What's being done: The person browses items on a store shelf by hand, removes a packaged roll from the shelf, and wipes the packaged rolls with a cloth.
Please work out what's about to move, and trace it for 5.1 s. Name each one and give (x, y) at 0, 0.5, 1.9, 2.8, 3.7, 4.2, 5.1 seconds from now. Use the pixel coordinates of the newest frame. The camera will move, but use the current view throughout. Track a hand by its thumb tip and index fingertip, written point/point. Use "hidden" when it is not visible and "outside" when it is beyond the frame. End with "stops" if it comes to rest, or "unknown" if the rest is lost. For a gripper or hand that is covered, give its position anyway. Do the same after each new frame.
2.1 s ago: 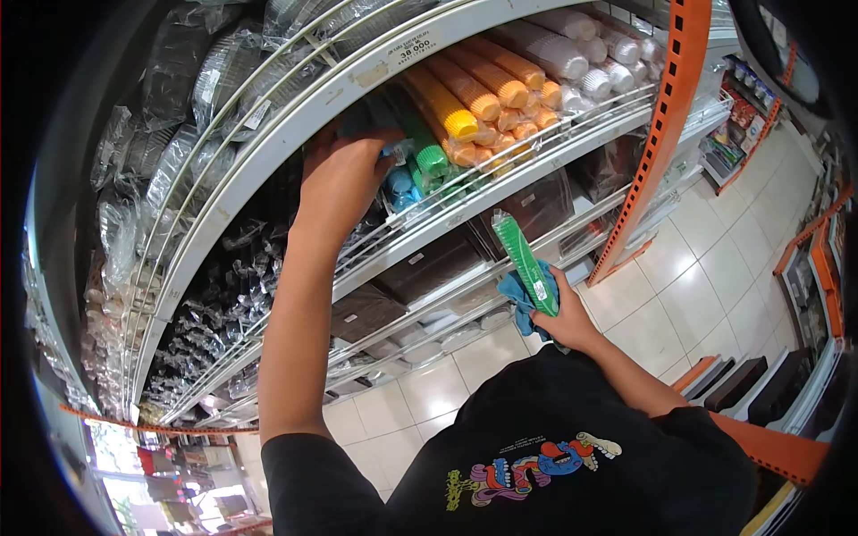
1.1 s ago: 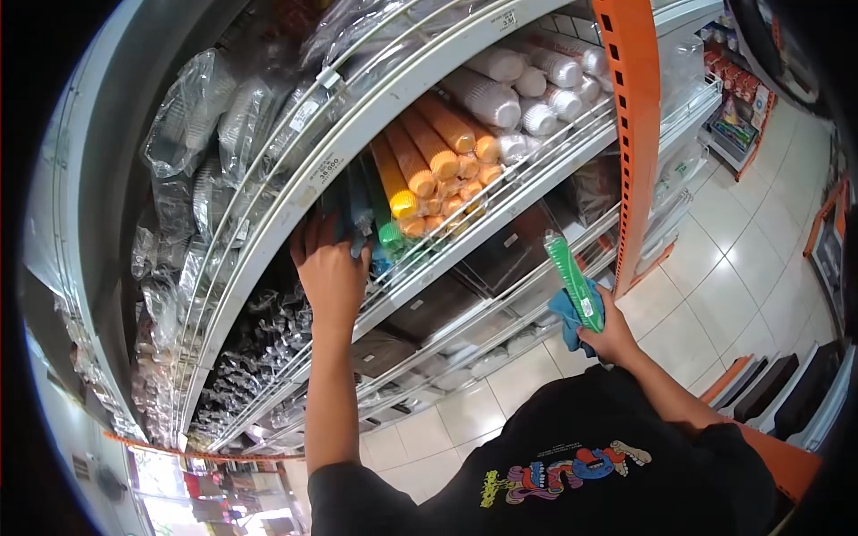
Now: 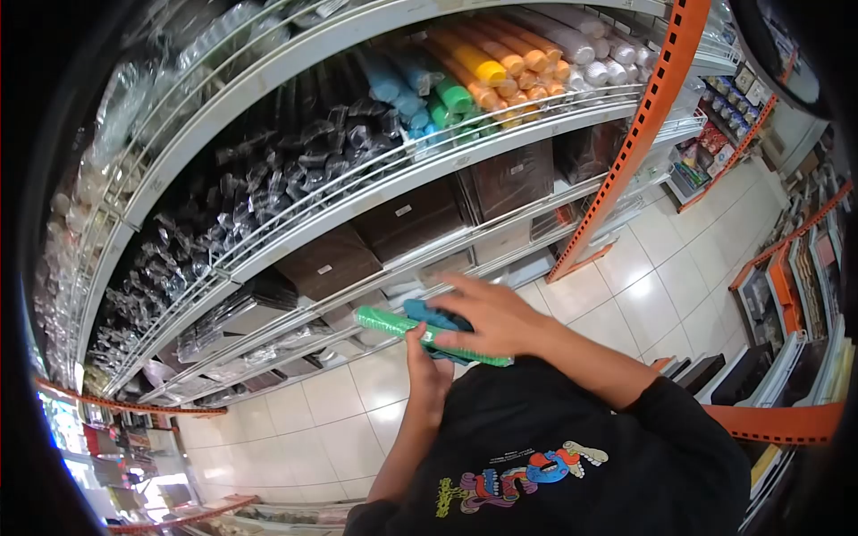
green packaged roll of paper cups: (432, 336) (382, 370) (360, 389) (402, 361) (398, 366) (383, 375) (402, 354)
teal cleaning cloth: (440, 323) (395, 361) (374, 382) (418, 355) (412, 360) (395, 370) (415, 349)
left hand: (418, 323)/(432, 308) (370, 358)/(387, 348) (349, 376)/(362, 367) (392, 346)/(408, 339) (385, 351)/(402, 343) (371, 360)/(388, 351) (394, 337)/(407, 333)
right hand: (442, 343)/(439, 299) (396, 192)/(424, 159) (391, 201)/(421, 162) (399, 194)/(424, 163) (388, 180)/(420, 170) (388, 183)/(427, 163) (393, 201)/(425, 164)

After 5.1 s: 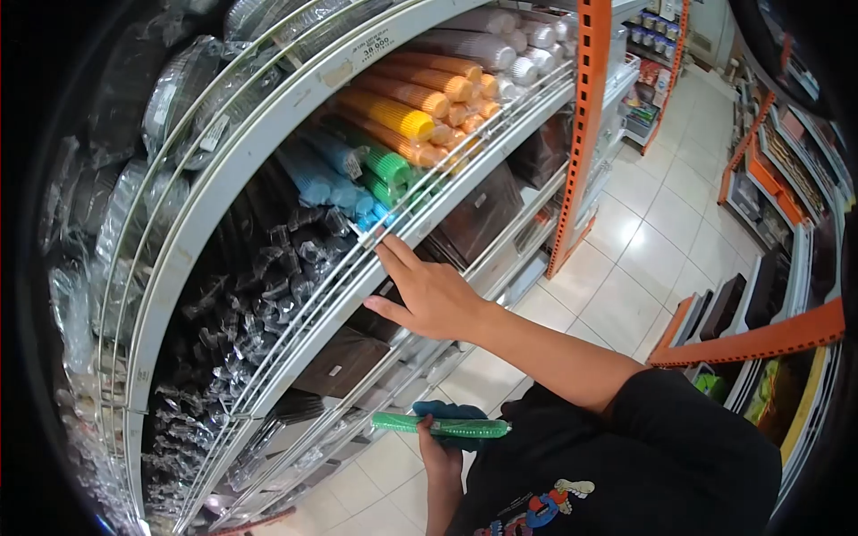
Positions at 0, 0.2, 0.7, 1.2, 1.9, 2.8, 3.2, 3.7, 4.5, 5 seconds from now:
green packaged roll of paper cups: (441, 426) (446, 401) (468, 378) (422, 378) (388, 403) (376, 413) (377, 426) (381, 427) (377, 424) (381, 410)
teal cleaning cloth: (452, 417) (458, 391) (491, 389) (427, 363) (395, 392) (384, 406) (385, 417) (386, 420) (382, 416) (393, 388)
bright blue packaged roll with barcode label: hidden hidden hidden (349, 209) (354, 215) (357, 213) (352, 213) (353, 214) (325, 194) (320, 206)
left hand: (427, 415)/(438, 404) (433, 390)/(445, 380) (483, 381)/(458, 361) (405, 371)/(411, 360) (373, 397)/(383, 385) (363, 407)/(372, 396) (364, 419)/(373, 407) (367, 422)/(376, 411) (366, 418)/(374, 408) (394, 404)/(379, 390)
right hand: (372, 305)/(387, 249) (377, 303)/(385, 244) (409, 302)/(388, 241) (374, 193)/(371, 193) (366, 223)/(361, 214) (362, 223)/(363, 213) (367, 225)/(361, 218) (365, 224)/(361, 210) (342, 182)/(343, 168) (360, 191)/(357, 179)

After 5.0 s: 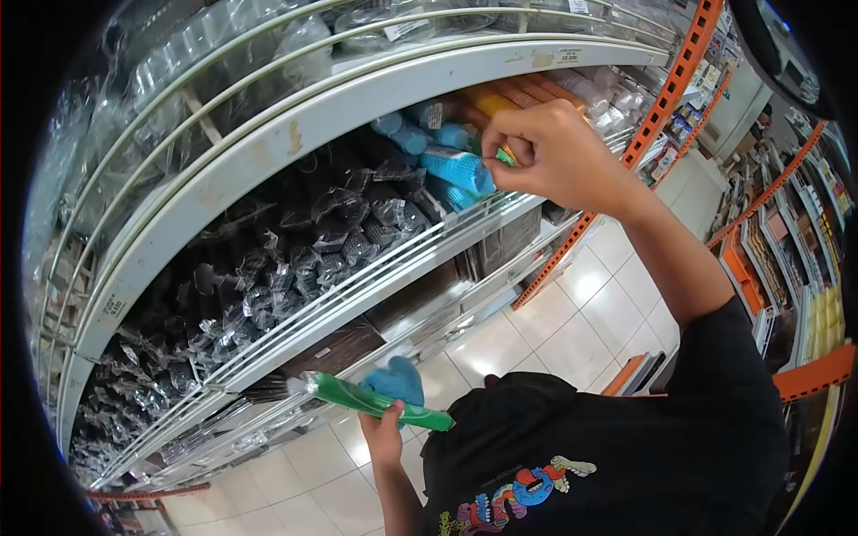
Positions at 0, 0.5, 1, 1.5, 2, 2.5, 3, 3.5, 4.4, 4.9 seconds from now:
green packaged roll of paper cups: (378, 405) (456, 353) (542, 294) (457, 483) outside outside outside (412, 524) (404, 513) outside
teal cleaning cloth: (395, 383) (510, 345) (595, 303) (522, 443) outside outside (421, 524) (452, 495) (441, 480) (426, 521)
bright blue packaged roll with barcode label: (456, 167) (565, 220) (592, 270) (487, 419) (375, 515) (380, 522) (395, 501) (420, 472) (407, 459) (396, 499)
left hand: (397, 401)/(377, 383) (513, 372)/(429, 286) (568, 359)/(577, 262) (510, 498)/(485, 433) outside/(374, 520) outside/(384, 526) outside/(394, 505) (451, 529)/(417, 477) (444, 512)/(402, 466) outside/(393, 503)
right hand: (502, 172)/(503, 160) (638, 275)/(650, 268) (693, 328)/(684, 315) (473, 168)/(478, 144) (452, 185)/(456, 176) (450, 197)/(443, 187) (459, 198)/(449, 191) (461, 201)/(468, 190) (455, 203)/(454, 184) (464, 199)/(470, 199)

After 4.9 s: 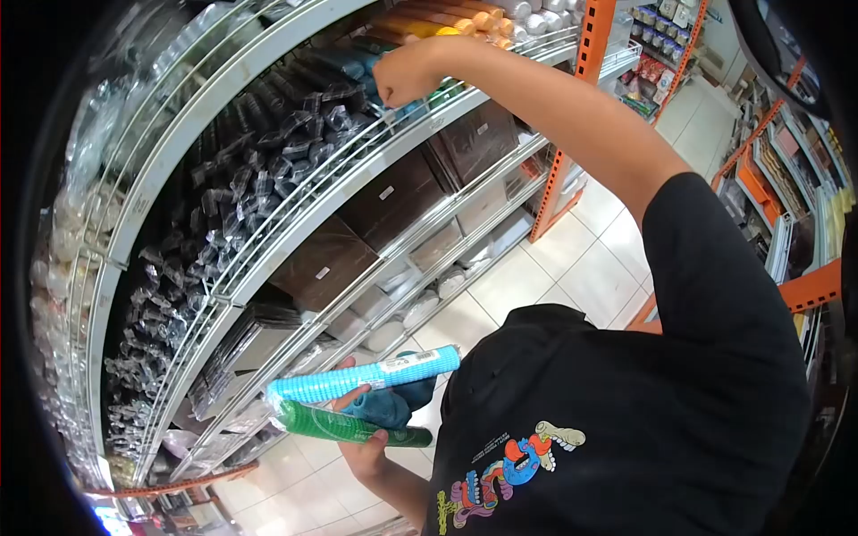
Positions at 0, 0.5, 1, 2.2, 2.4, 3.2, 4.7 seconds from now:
green packaged roll of paper cups: (350, 427) (344, 452) (355, 469) (340, 416) (347, 401) (407, 274) (371, 435)
teal cleaning cloth: (391, 402) (380, 432) (390, 448) (381, 398) (388, 386) (447, 259) (388, 424)
bright blue packaged roll with barcode label: (363, 378) (354, 411) (364, 427) (359, 373) (367, 359) (417, 233) (359, 406)
left hand: (381, 435)/(361, 383) (374, 458)/(350, 411) (387, 476)/(361, 427) (378, 429)/(362, 378) (383, 415)/(371, 363) (451, 287)/(430, 241) (399, 446)/(377, 406)
right hand: (399, 100)/(408, 101) (402, 132)/(415, 126) (397, 126)/(409, 123) (401, 140)/(414, 130) (402, 129)/(408, 117) (396, 88)/(405, 86) (364, 74)/(346, 59)

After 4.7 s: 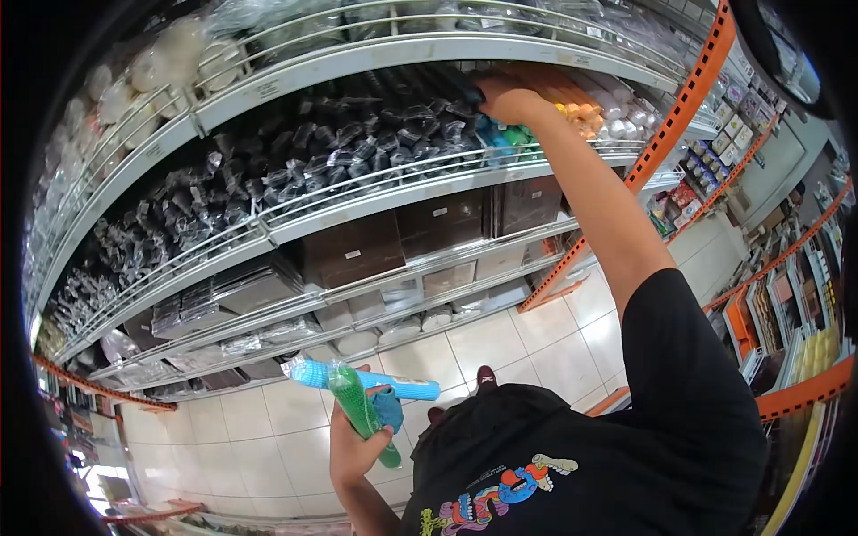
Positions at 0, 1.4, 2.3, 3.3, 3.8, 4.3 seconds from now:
green packaged roll of paper cups: (363, 414) (461, 379) (460, 349) (361, 361) (383, 353) (432, 348)
teal cleaning cloth: (385, 409) (485, 371) (482, 349) (382, 365) (405, 356) (454, 346)
bright blue packaged roll with barcode label: (363, 382) (464, 346) (462, 320) (373, 335) (394, 329) (438, 318)
left hand: (387, 433)/(380, 388) (488, 395)/(472, 351) (481, 371)/(474, 332) (372, 381)/(376, 329) (398, 375)/(394, 322) (452, 369)/(448, 327)
right hand: (480, 106)/(470, 86) (490, 121)/(486, 116) (491, 115)/(483, 110) (499, 144)/(501, 143) (508, 117)/(506, 110) (518, 120)/(512, 115)

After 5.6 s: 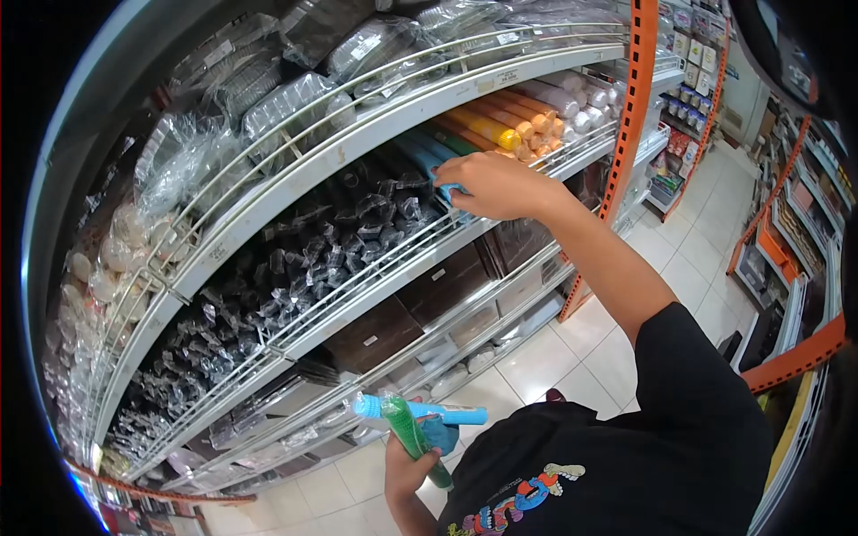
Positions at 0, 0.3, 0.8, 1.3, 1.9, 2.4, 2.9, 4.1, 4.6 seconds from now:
green packaged roll of paper cups: (414, 441) (403, 432) (460, 402) (504, 348) (527, 305) (536, 325) (480, 400) (402, 469) (455, 396)
teal cleaning cloth: (438, 434) (430, 429) (485, 397) (534, 345) (552, 300) (561, 316) (509, 387) (429, 453) (484, 387)
bright blue packaged roll with barcode label: (421, 411) (413, 405) (470, 372) (509, 314) (565, 246) (613, 238) (611, 291) (581, 313) (559, 225)
left hand: (438, 455)/(429, 418) (424, 449)/(419, 411) (484, 417)/(477, 379) (526, 347)/(488, 320) (533, 288)/(512, 289) (551, 315)/(535, 308) (494, 393)/(480, 375) (397, 457)/(393, 444) (467, 389)/(446, 373)
right hand: (457, 196)/(445, 183) (451, 193)/(450, 164) (451, 200)/(449, 163) (550, 331)/(526, 319) (601, 271)/(583, 266) (615, 270)/(621, 240) (618, 304)/(600, 283) (584, 277)/(563, 282) (568, 265)/(569, 218)

